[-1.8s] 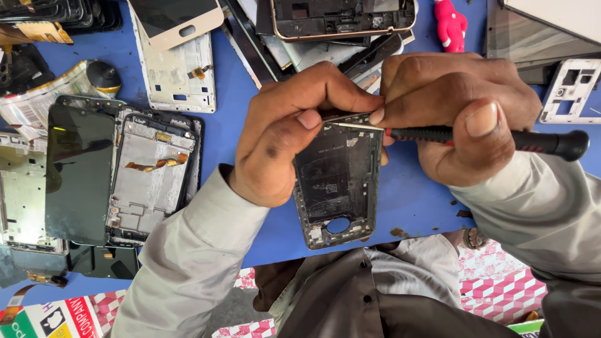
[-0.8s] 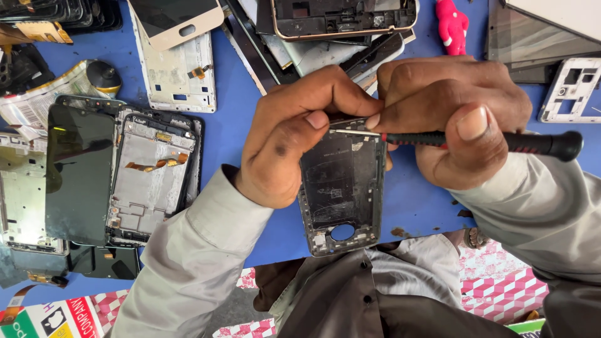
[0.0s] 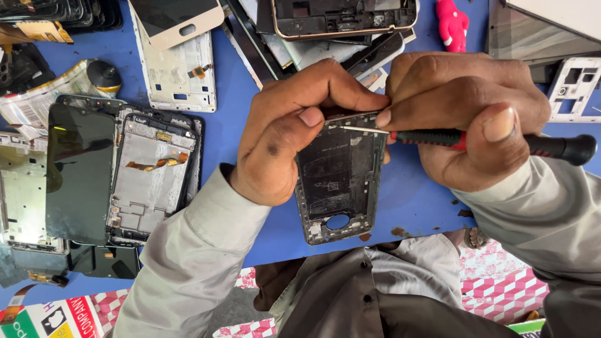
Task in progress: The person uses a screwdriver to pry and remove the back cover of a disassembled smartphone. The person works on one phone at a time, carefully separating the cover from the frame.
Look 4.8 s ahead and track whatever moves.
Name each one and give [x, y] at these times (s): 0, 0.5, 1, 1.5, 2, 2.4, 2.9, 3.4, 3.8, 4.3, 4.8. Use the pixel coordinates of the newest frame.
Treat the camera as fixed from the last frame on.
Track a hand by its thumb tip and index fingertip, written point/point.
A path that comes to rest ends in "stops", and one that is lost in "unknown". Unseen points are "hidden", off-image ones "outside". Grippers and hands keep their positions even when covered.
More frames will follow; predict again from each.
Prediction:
dark phone back cover with round camera hole: [340, 177] [339, 176] [340, 177] [340, 177] [339, 178] [341, 181] [343, 182] [343, 184] [337, 169] [330, 146] [354, 128]
red and black screwdriver: [465, 140] [461, 140] [463, 137] [466, 135] [467, 128] [467, 128] [469, 131] [460, 133] [470, 126] [455, 133] [497, 107]
left hand: [309, 114]/[369, 115] [306, 115]/[367, 115] [308, 115]/[367, 119] [308, 116]/[367, 119] [307, 117]/[369, 121] [326, 116]/[372, 119] [325, 116]/[373, 123] [323, 119]/[368, 127] [307, 93]/[367, 104] [231, 34]/[333, 89] [278, 70]/outside
right hand: [515, 118]/[406, 121] [510, 126]/[405, 121] [517, 124]/[404, 121] [514, 125]/[459, 104] [466, 125]/[497, 106] [421, 104]/[506, 92] [438, 110]/[502, 108] [482, 101]/[425, 94] [514, 100]/[408, 106] [472, 119]/[414, 93] [559, 113]/[454, 64]

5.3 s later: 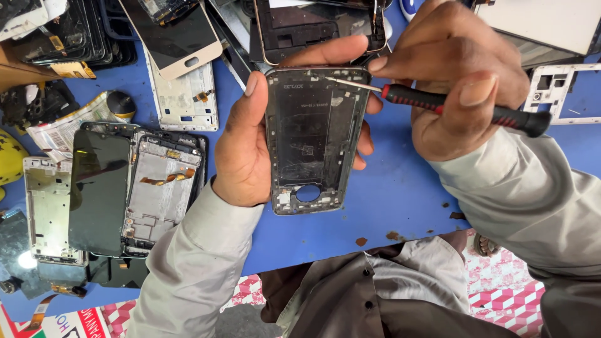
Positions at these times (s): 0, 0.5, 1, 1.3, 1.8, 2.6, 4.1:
dark phone back cover with round camera hole: [314, 141] [317, 134] [320, 139] [320, 139] [322, 139] [330, 138] [333, 139]
red and black screwdriver: [439, 103] [446, 108] [432, 100] [442, 101] [452, 89] [461, 75] [470, 78]
left hand: [249, 75]/[353, 47] [258, 68]/[344, 29] [266, 83]/[354, 56] [263, 84]/[355, 57] [273, 88]/[356, 66] [289, 92]/[361, 72] [292, 89]/[363, 70]
right hand: [487, 92]/[394, 71] [506, 138]/[398, 77] [464, 85]/[391, 78] [487, 80]/[401, 66] [482, 65]/[417, 47] [483, 21]/[409, 86] [477, 23]/[409, 81]

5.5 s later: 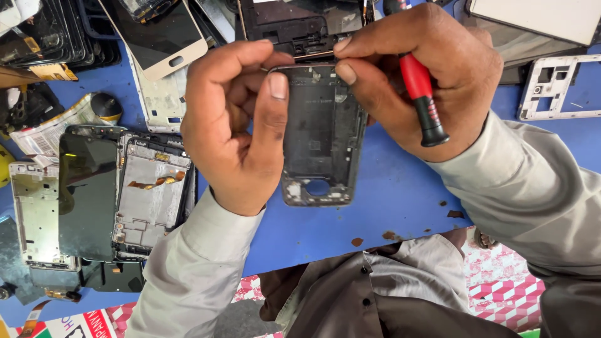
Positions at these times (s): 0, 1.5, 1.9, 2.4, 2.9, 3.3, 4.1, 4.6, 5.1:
dark phone back cover with round camera hole: [319, 135] [341, 137] [333, 136] [330, 143] [323, 129] [307, 119] [307, 109] [281, 92] [251, 78]
red and black screwdriver: [409, 64] [413, 54] [412, 56] [421, 56] [443, 59] [510, 71] [352, 154] [335, 203] [340, 209]
left hand: [280, 82]/[266, 57] [241, 58]/[178, 37] [247, 72]/[210, 35] [290, 113]/[295, 42] [273, 145]/[331, 34] [220, 108]/[314, 8] [214, 93]/[314, 24] [173, 87]/outside [144, 69]/[293, 50]
right hand: [352, 63]/[363, 54] [361, 63]/[369, 48] [357, 63]/[366, 49] [360, 64]/[372, 51] [382, 82]/[405, 33] [530, 166]/[486, 2] [321, 143]/[328, 132] [303, 193]/[312, 190] [302, 200]/[309, 199]

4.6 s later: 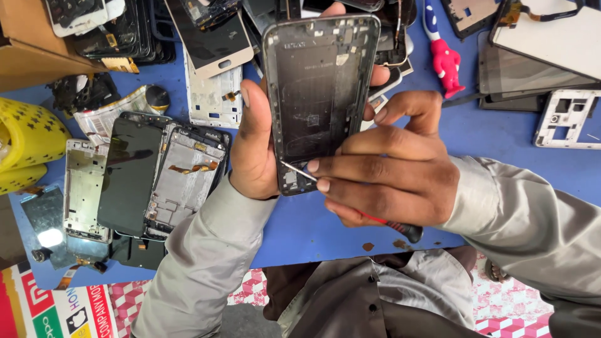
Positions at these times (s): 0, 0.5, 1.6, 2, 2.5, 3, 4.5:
dark phone back cover with round camera hole: [316, 103] [291, 89] [273, 96] [269, 97] [231, 89] hidden [226, 105]
red and black screwdriver: [351, 206] [355, 213] [355, 213] [348, 214] [338, 192] [335, 198] [339, 198]
left hand: [236, 91]/[333, 28] [207, 74]/[329, 69] [210, 104]/[315, 48] [236, 125]/[316, 51] [236, 122]/[310, 61] unknown
right hand: [323, 194]/[332, 191] [321, 201]/[328, 200] [320, 217]/[322, 193] [314, 215]/[317, 195] [308, 171]/[301, 163] [310, 176]/[301, 166] [314, 167]/[305, 157]

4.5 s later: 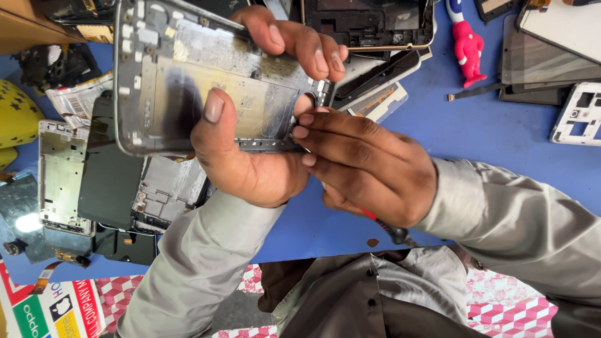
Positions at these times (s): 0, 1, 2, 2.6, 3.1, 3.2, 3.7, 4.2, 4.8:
dark phone back cover with round camera hole: [224, 86] [219, 71] [229, 74] [226, 77] [224, 67] [225, 67] [221, 73] [237, 79] [230, 68]
red and black screwdriver: [351, 197] [358, 196] [362, 191] [360, 197] [359, 193] [360, 192] [358, 192] [367, 201] [353, 191]
left hand: [223, 98]/[307, 53] [216, 97]/[302, 55] [195, 101]/[285, 57] [174, 105]/[267, 60] [177, 101]/[272, 56] [178, 102]/[273, 56] [182, 101]/[272, 61] [176, 106]/[264, 66] [174, 108]/[262, 67]
right hand: [322, 160]/[314, 150] [327, 167]/[321, 171] [326, 162]/[324, 161] [324, 173]/[323, 171] [321, 171]/[318, 164] [321, 172]/[318, 161] [321, 169]/[318, 160] [329, 180]/[336, 173] [321, 177]/[328, 166]

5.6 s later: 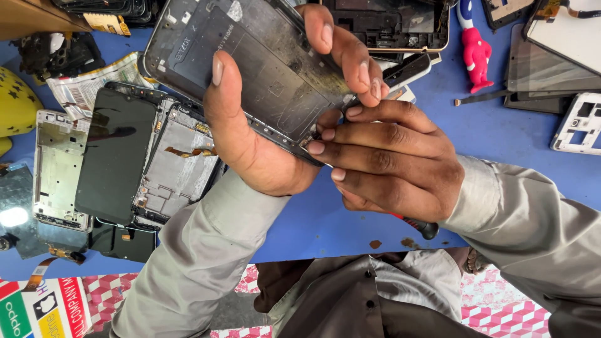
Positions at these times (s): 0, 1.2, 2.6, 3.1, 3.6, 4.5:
right hand: [333, 177]/[342, 167] [332, 186]/[344, 171] [337, 170]/[340, 166] [335, 176]/[340, 169] [337, 170]/[341, 167] [339, 165]/[341, 166]

